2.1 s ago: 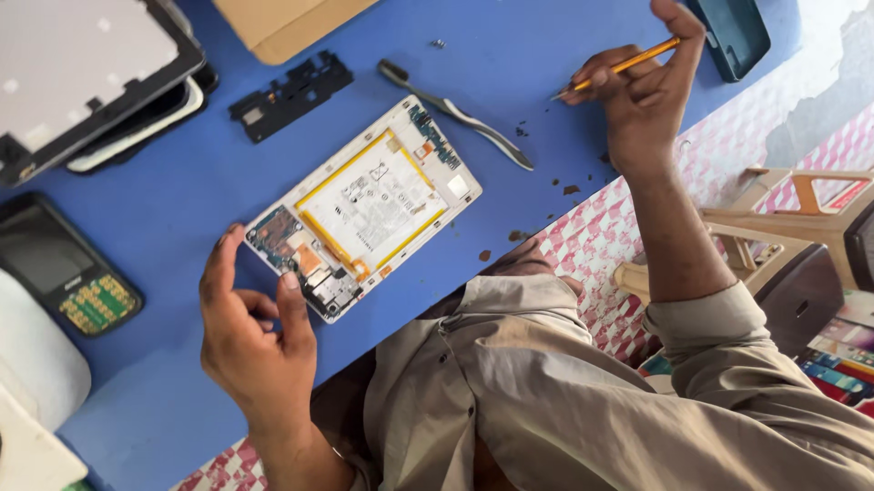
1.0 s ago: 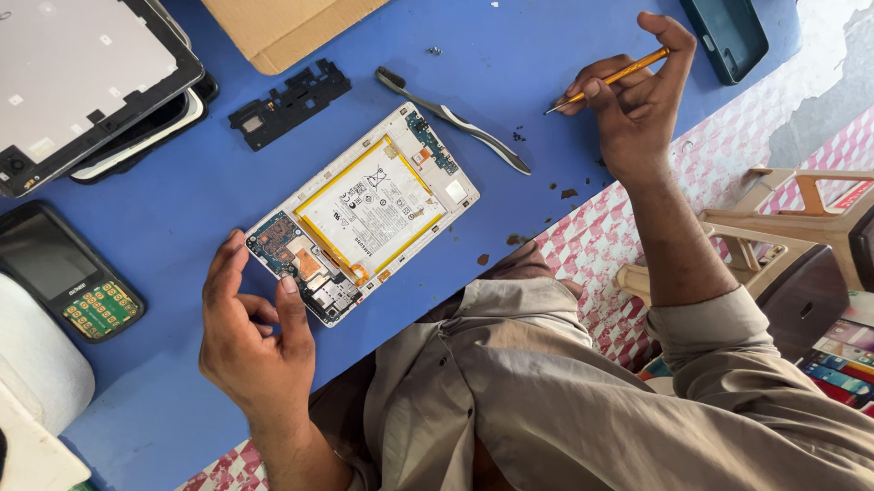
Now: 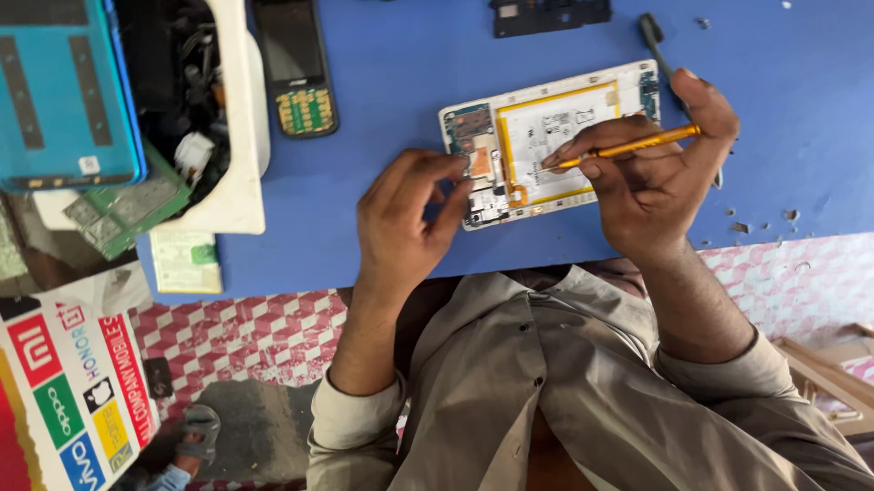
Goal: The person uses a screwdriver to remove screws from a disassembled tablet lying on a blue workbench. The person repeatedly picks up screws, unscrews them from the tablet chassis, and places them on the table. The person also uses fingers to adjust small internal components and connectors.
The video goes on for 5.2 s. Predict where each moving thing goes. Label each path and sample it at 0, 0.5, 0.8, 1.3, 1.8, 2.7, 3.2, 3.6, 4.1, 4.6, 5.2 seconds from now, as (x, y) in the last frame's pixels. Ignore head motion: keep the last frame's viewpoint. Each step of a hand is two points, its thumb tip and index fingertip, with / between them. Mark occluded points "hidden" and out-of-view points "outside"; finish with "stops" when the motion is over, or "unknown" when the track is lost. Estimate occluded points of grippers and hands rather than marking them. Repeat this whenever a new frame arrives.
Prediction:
orange precision screwdriver: (628, 147) (552, 142) (551, 149) (552, 148) (555, 148) (555, 157) (571, 147) (579, 136) (595, 112) (619, 111) (616, 108)
left hand: (465, 182)/(457, 163) (477, 192)/(462, 174) (477, 189)/(460, 179) (476, 192)/(465, 185) (476, 189)/(465, 183) (478, 192)/(467, 186) (490, 190)/(461, 140) (433, 146)/(438, 123) (433, 145)/(441, 122) (417, 170)/(442, 125) (412, 172)/(436, 132)
right hand: (585, 151)/(670, 88) (528, 149)/(588, 89) (527, 154)/(587, 94) (529, 153)/(590, 91) (531, 155)/(591, 95) (520, 169)/(586, 106) (541, 154)/(619, 82) (547, 142)/(629, 85) (568, 123)/(659, 59) (591, 117)/(676, 54) (589, 114)/(679, 53)

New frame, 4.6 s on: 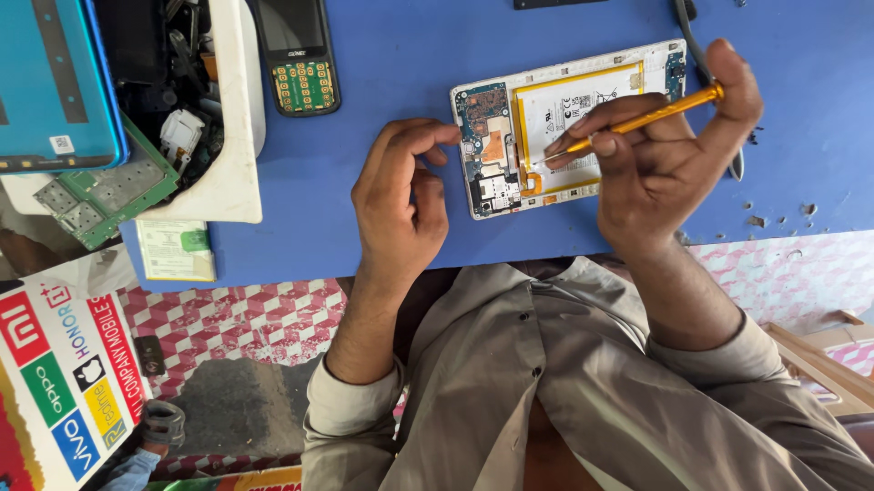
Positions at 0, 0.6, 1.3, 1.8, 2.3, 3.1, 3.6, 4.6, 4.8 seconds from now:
orange precision screwdriver: (634, 124) (630, 118) (625, 113) (617, 108) (576, 101) (541, 128) (532, 131) (488, 132) (497, 127)
left hand: (415, 173)/(445, 129) (410, 175)/(438, 137) (415, 184)/(450, 152) (458, 187)/(494, 160) (464, 184)/(487, 166) (477, 184)/(489, 170) (473, 184)/(486, 173) stops
right hand: (604, 129)/(699, 67) (600, 123)/(702, 65) (607, 111)/(692, 50) (589, 111)/(688, 49) (541, 111)/(625, 39) (520, 130)/(575, 81) (511, 132)/(556, 88) (471, 149)/(498, 95) (504, 136)/(515, 98)

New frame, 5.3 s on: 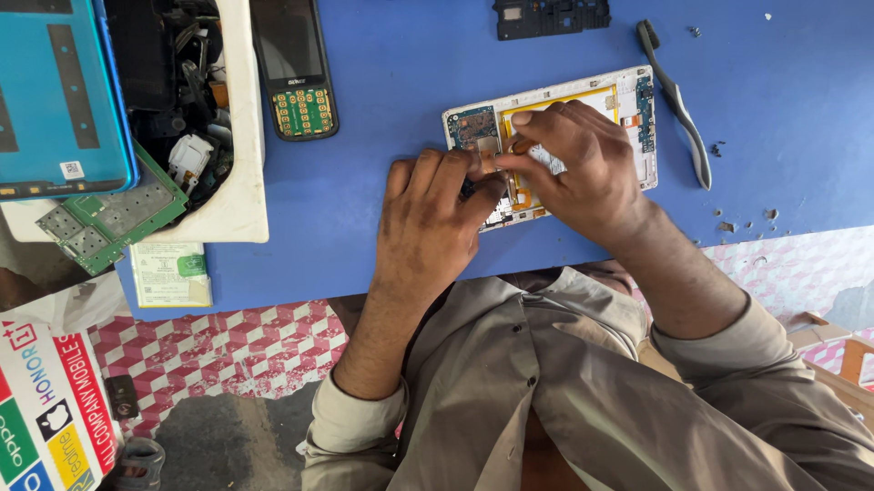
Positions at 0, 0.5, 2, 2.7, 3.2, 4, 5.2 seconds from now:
orange precision screwdriver: (513, 147) (511, 149) (500, 162) (508, 157) (523, 153) (547, 147) (622, 154)
left hand: (484, 198)/(495, 184) (482, 196)/(490, 189) (479, 203)/(495, 184) (472, 205)/(494, 187) (439, 195)/(470, 164) (423, 185)/(450, 178) (419, 184)/(452, 174)
right hand: (498, 158)/(532, 114) (499, 179)/(530, 128) (509, 159)/(514, 140) (529, 146)/(515, 130) (532, 170)/(517, 158) (550, 139)/(565, 106) (585, 156)/(673, 82)

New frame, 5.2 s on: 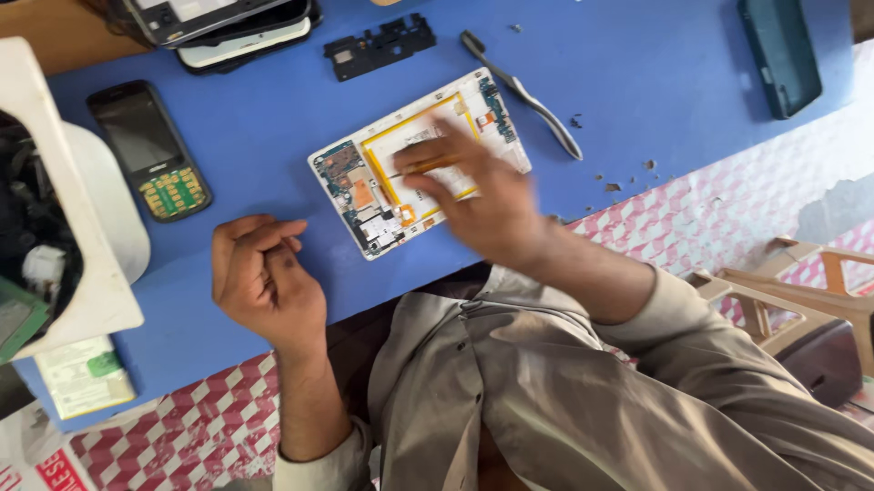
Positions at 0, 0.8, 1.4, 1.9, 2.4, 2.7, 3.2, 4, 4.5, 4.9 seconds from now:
orange precision screwdriver: (426, 165) (659, 78) (652, 91) (651, 96) (648, 97) (651, 97) (647, 99) (655, 100) stops
left hand: (274, 241)/(297, 224) (280, 231)/(307, 218) (291, 226)/(318, 213) (291, 234)/(319, 217) (290, 235)/(319, 221) (291, 231)/(320, 219) (293, 231)/(321, 216) (317, 242)/(327, 207) (576, 168)/(580, 145) (601, 138)/(592, 117)
right hand: (404, 173)/(429, 94) (641, 76)/(720, 26) (633, 95)/(702, 47) (633, 96)/(699, 50) (629, 97)/(692, 53) (633, 98)/(697, 54) (633, 101)/(697, 54) (639, 101)/(649, 92) (634, 104)/(701, 60) (637, 97)/(700, 56)

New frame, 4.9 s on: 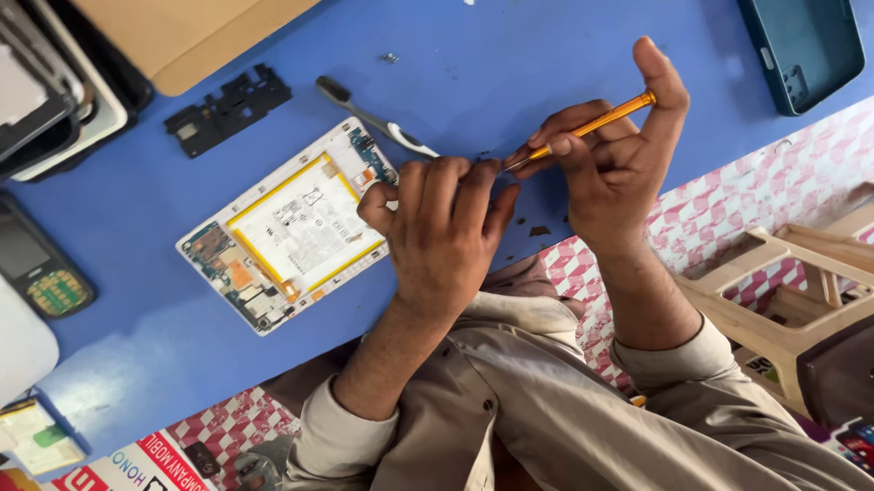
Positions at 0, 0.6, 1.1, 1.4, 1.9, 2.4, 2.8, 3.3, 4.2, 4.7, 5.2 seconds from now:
orange precision screwdriver: (584, 130) (590, 134) (602, 129) (615, 119) (611, 146) (241, 309) (216, 290) (217, 290) (235, 290) (196, 301) (188, 312)
left hand: (513, 186)/(486, 169) (504, 173)/(488, 173) (502, 173)/(486, 164) (478, 219)/(457, 199) (241, 345)/(172, 332) (269, 342)/(158, 294) (255, 330)/(169, 290) (251, 329)/(171, 290) (245, 331)/(168, 292) stops
right hand: (558, 129)/(647, 63) (565, 136)/(661, 66) (577, 130)/(675, 66) (588, 121)/(693, 62) (577, 154)/(659, 94) (250, 290)/(196, 282) (227, 271)/(170, 272) (223, 278)/(182, 263) (245, 272)/(198, 272) (204, 282)/(142, 281) (201, 295)/(146, 303)

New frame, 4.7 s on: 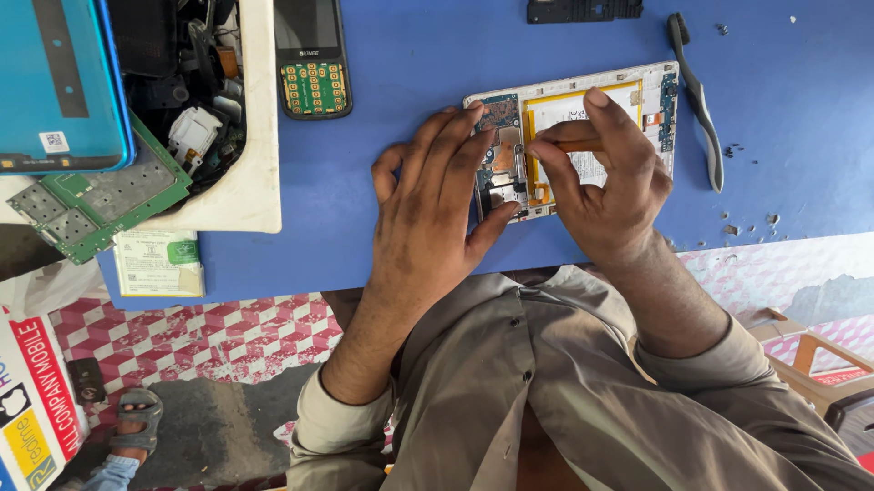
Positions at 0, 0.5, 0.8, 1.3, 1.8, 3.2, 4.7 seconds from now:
orange precision screwdriver: (571, 146) (553, 154) (528, 161) (525, 157) (535, 147) (547, 139) (601, 142)
left hand: (511, 209)/(484, 131) (508, 208)/(481, 130) (507, 206)/(479, 131) (506, 208)/(476, 134) (506, 209)/(475, 132) (506, 208)/(475, 137) (504, 202)/(491, 154)
right hand: (534, 137)/(600, 93) (527, 149)/(579, 119) (544, 148)/(531, 150) (529, 160)/(545, 150) (523, 161)/(571, 117) (547, 138)/(570, 101) (567, 140)/(669, 79)

